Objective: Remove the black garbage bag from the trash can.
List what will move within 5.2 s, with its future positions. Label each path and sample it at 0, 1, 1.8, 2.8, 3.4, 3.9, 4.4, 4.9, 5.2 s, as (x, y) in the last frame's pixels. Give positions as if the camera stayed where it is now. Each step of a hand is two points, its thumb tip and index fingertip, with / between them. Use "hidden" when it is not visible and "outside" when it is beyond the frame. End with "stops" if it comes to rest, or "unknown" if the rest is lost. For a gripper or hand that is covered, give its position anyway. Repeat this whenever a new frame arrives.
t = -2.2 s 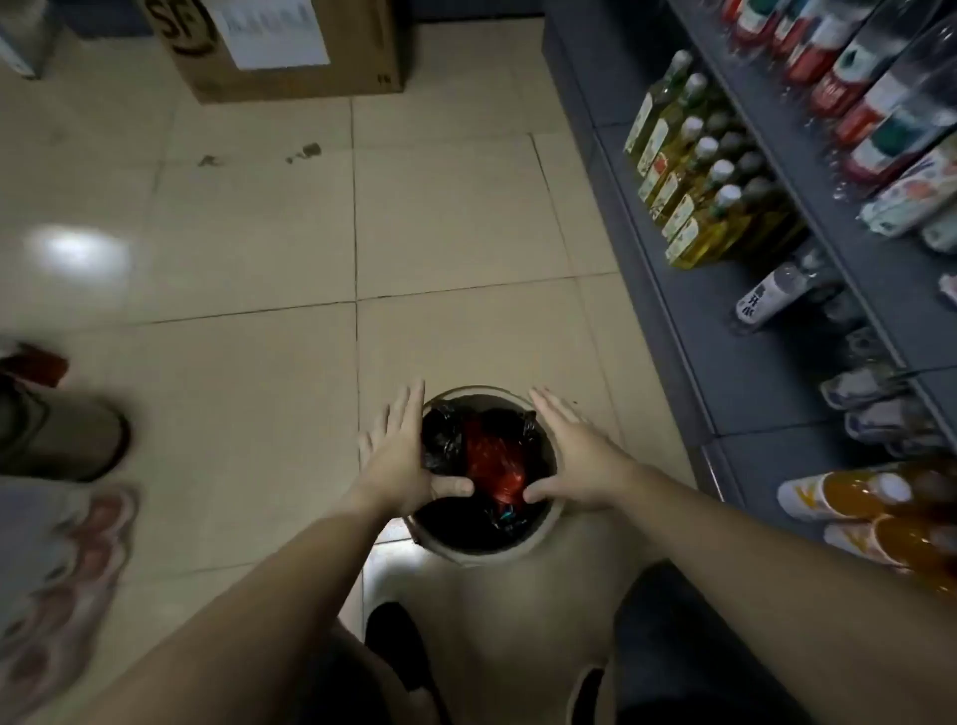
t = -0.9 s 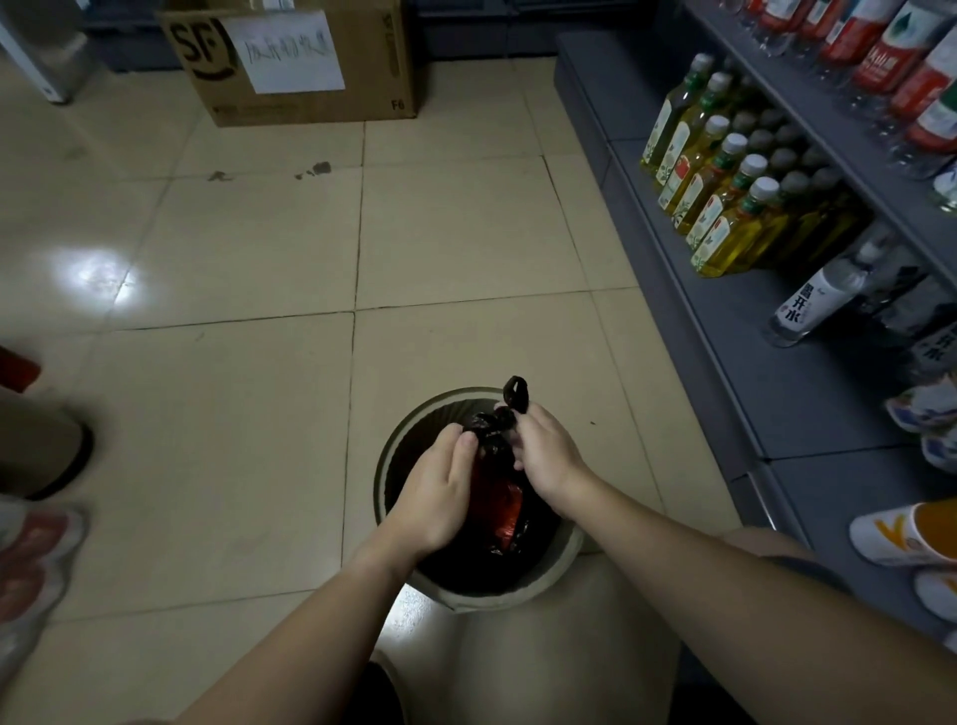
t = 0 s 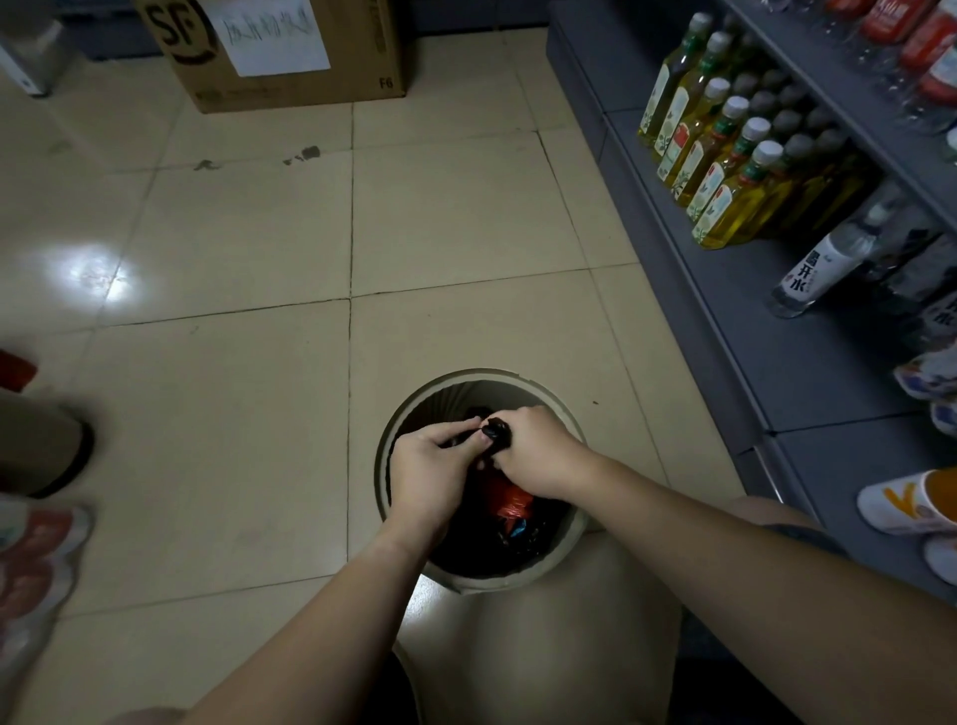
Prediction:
black garbage bag: (490, 511) (487, 512) (484, 511) (483, 489) (485, 501) (480, 511) (468, 495) (456, 475) (448, 398)
left hand: (490, 436)/(484, 421) (475, 439)/(468, 444) (463, 429)/(474, 447) (394, 445)/(390, 457) (466, 438)/(472, 392) (473, 428)/(471, 428) (415, 546)/(382, 425) (410, 530)/(382, 414) (418, 502)/(373, 338)
right hand: (493, 450)/(475, 447) (486, 453)/(475, 455) (477, 446)/(473, 439) (625, 440)/(624, 450) (481, 416)/(481, 419) (462, 463)/(475, 453) (470, 437)/(493, 441) (510, 439)/(477, 438) (526, 309)/(457, 291)

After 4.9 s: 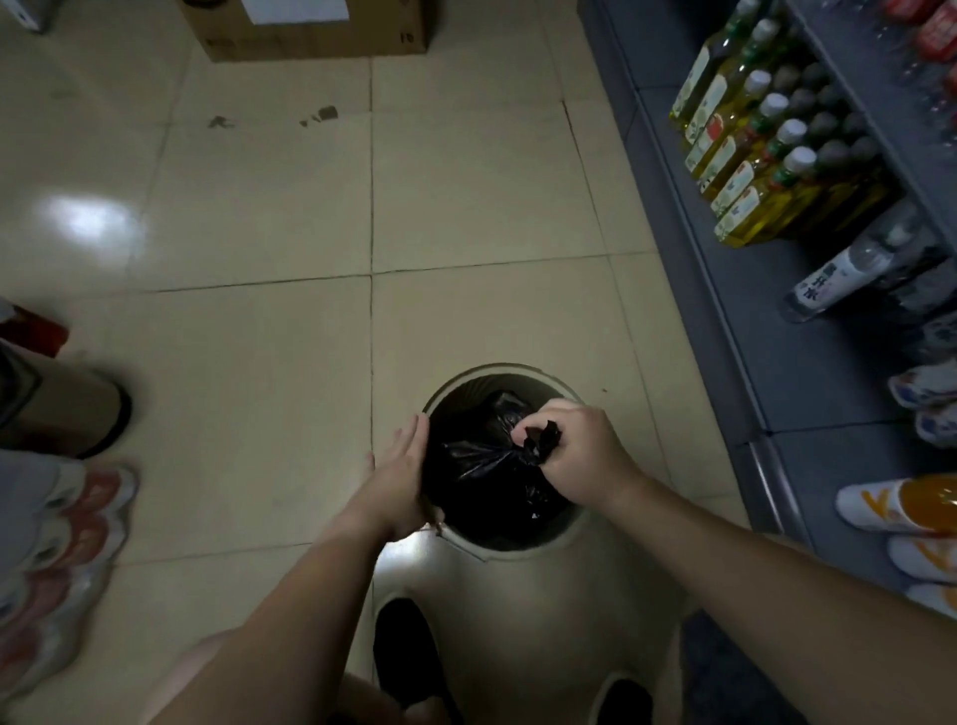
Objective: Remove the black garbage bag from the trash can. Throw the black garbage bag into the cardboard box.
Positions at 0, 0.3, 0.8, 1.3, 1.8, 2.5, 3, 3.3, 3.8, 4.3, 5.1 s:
black garbage bag: (496, 475) (512, 394) hidden hidden hidden hidden outside outside outside outside outside
left hand: (446, 515)/(420, 408) (474, 509)/(429, 353) unknown
right hand: (546, 445)/(516, 443) (593, 364)/(535, 348) unknown

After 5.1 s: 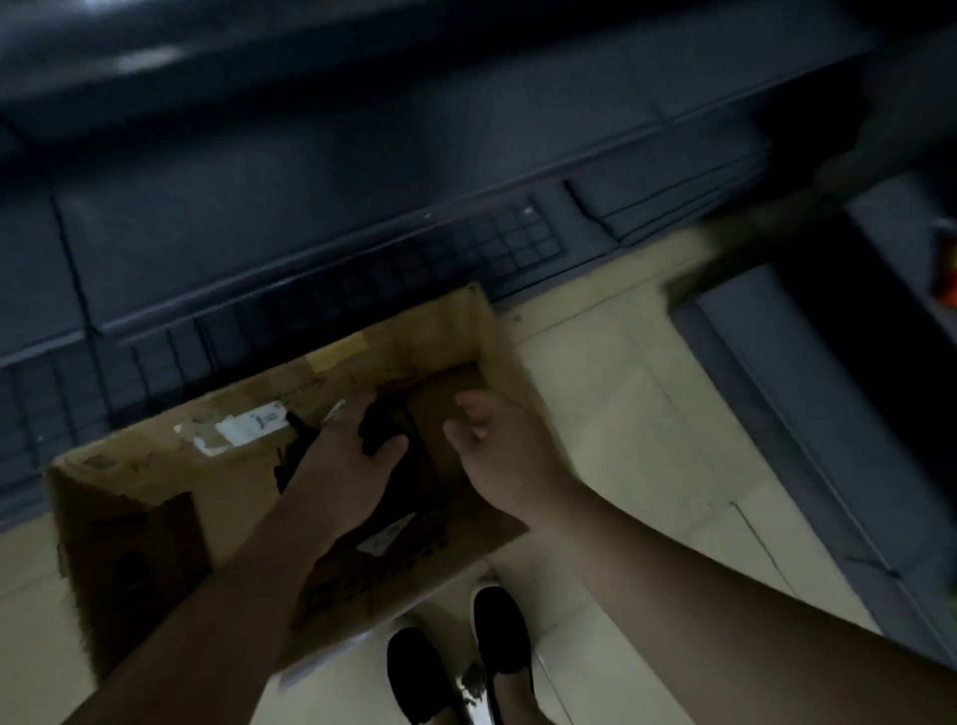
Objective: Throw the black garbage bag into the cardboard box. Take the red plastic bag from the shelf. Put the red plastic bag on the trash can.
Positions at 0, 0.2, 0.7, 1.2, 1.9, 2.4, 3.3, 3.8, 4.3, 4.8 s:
left hand: (400, 430)/(369, 391) (597, 395)/(565, 344) unknown
right hand: (447, 419)/(453, 391) (755, 399)/(750, 353) unknown

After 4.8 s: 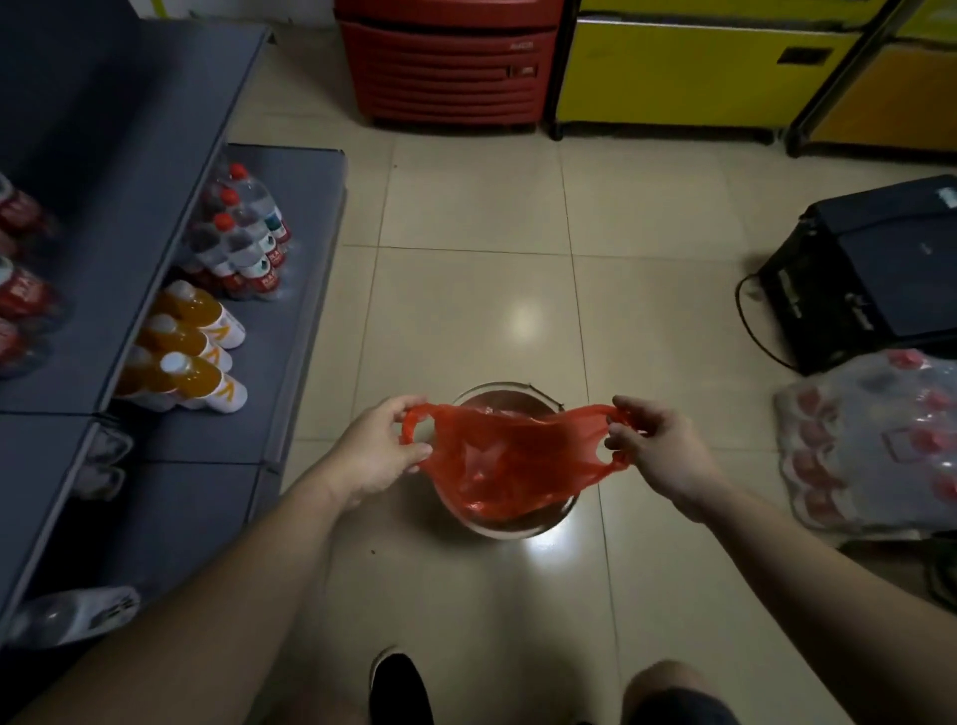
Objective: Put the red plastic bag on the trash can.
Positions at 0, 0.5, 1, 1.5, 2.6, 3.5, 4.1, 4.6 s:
red plastic bag: (511, 457) (505, 468) (511, 469) (517, 476) (526, 497) (514, 501) stops
left hand: (425, 450)/(426, 399) (439, 454)/(436, 408) (473, 501)/(488, 468) (448, 497)/(462, 499) (456, 523)/(461, 502) (464, 542)/(452, 550) (456, 470)/(431, 435) (462, 477)/(450, 488)
right hand: (614, 427)/(618, 399) (576, 437)/(582, 407) (565, 505)/(553, 481) (589, 501)/(592, 500) (604, 488)/(600, 487) (569, 533)/(564, 536) (588, 470)/(604, 441) (593, 449)/(589, 454)

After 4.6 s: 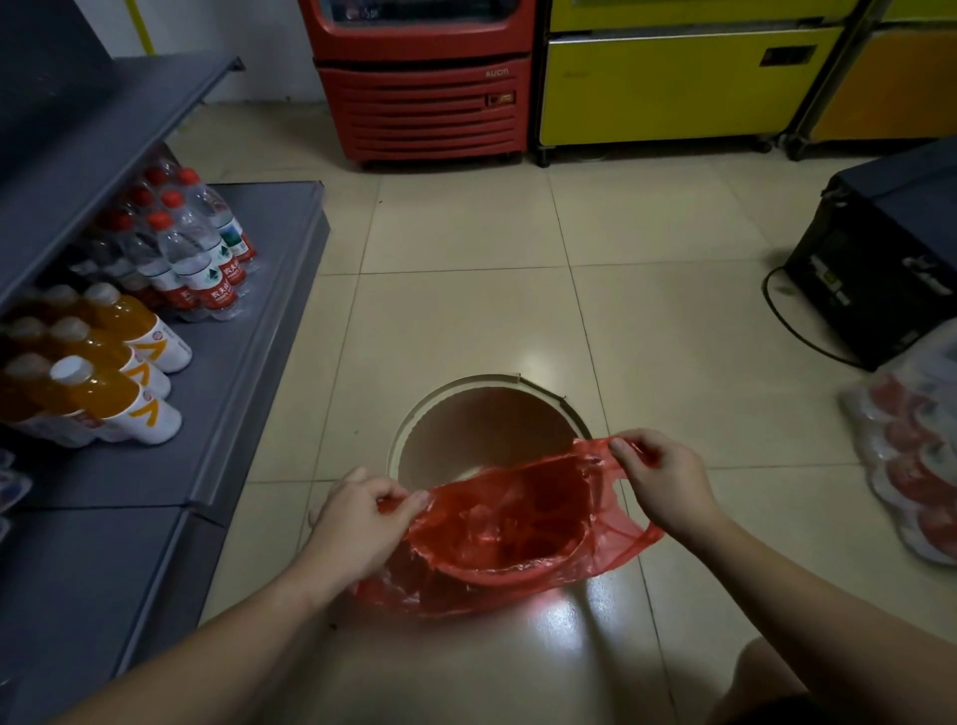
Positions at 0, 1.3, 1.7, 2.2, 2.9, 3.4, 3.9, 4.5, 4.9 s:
red plastic bag: (505, 531) (495, 501) (502, 470) (504, 469) (497, 468) (485, 477) (489, 496) (487, 506) (478, 501)
beige round trash can: (493, 475) (494, 488) (499, 494) (501, 499) (490, 488) stops
left hand: (424, 491)/(409, 509) (428, 423)/(421, 430) (420, 378)/(414, 396) (425, 399)/(420, 399) (406, 493)/(412, 482) (388, 544)/(392, 535) (381, 571)/(382, 562) (369, 571)/(374, 565) (373, 528)/(367, 509)
right hand: (611, 443)/(606, 450) (552, 417)/(559, 420) (552, 374)/(560, 386) (551, 393)/(559, 391) (565, 557)/(569, 531) (564, 552)/(559, 553) (576, 576)/(562, 586) (563, 581)/(549, 586) (564, 593)/(564, 570)

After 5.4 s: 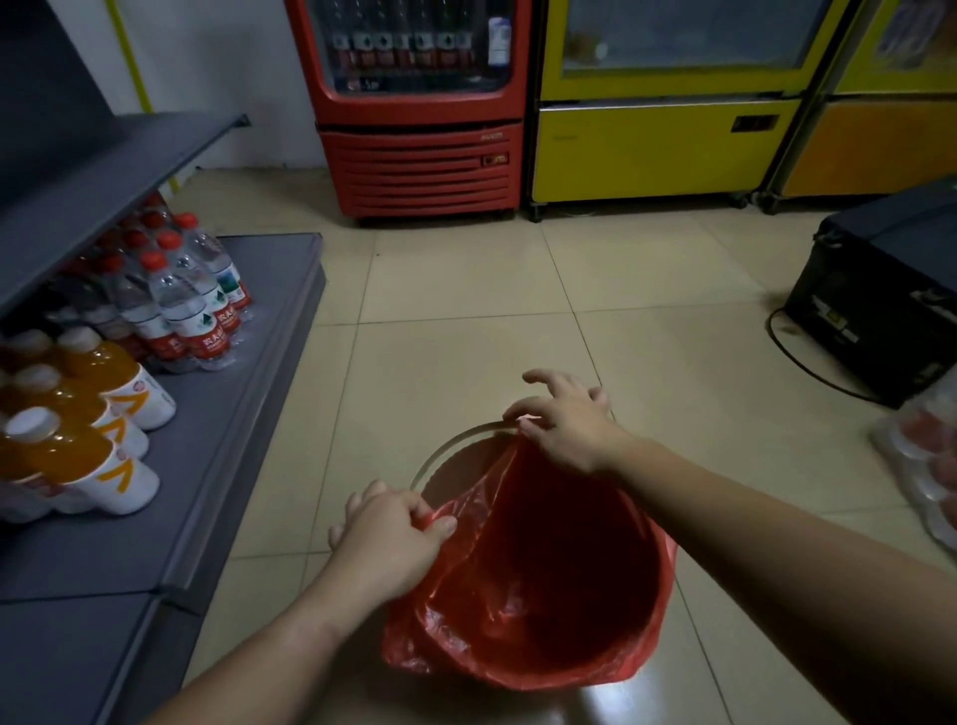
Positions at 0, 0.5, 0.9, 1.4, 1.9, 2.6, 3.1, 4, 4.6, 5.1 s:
red plastic bag: (535, 571) (527, 551) (525, 549) (532, 554) (528, 555) (526, 556) (523, 555) (519, 530) (523, 527) (527, 525)
left hand: (456, 511)/(433, 531) (397, 472)/(404, 487) (423, 486)/(423, 506) (419, 488)/(418, 498) (409, 483)/(405, 492) (395, 521)/(396, 532) (394, 538)/(380, 537) (378, 537)/(398, 555) (406, 586)/(417, 601) (450, 601)/(451, 622)
right hand: (517, 417)/(501, 419) (502, 413)/(507, 418) (495, 406)/(503, 414) (570, 430)/(582, 445) (591, 457)/(588, 466) (615, 455)/(621, 480) (643, 503)/(656, 512) (662, 507)/(647, 518) (649, 577)/(631, 608) (590, 616)/(590, 642)

